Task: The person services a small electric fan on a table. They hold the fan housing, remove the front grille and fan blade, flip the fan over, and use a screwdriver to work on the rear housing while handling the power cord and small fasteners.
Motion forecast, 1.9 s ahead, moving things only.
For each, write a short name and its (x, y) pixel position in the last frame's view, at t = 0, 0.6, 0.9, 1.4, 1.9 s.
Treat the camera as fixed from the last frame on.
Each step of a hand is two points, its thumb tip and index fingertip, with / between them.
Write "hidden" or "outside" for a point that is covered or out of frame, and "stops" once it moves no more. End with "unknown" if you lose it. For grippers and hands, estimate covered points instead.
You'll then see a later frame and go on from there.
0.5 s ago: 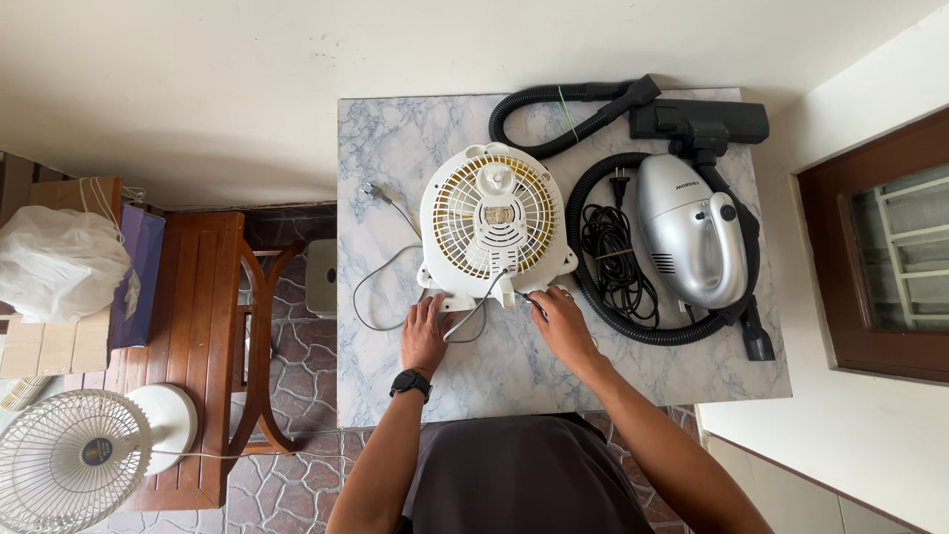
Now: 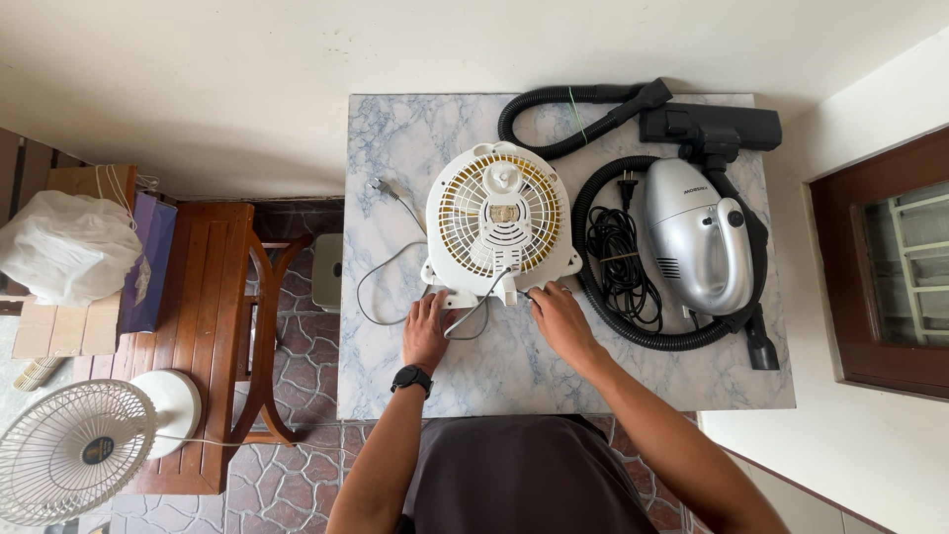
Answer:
right hand: (534, 306)/(532, 296) (528, 301)/(517, 286) (557, 312)/(539, 295) (530, 308)/(534, 293) (537, 296)/(528, 274)

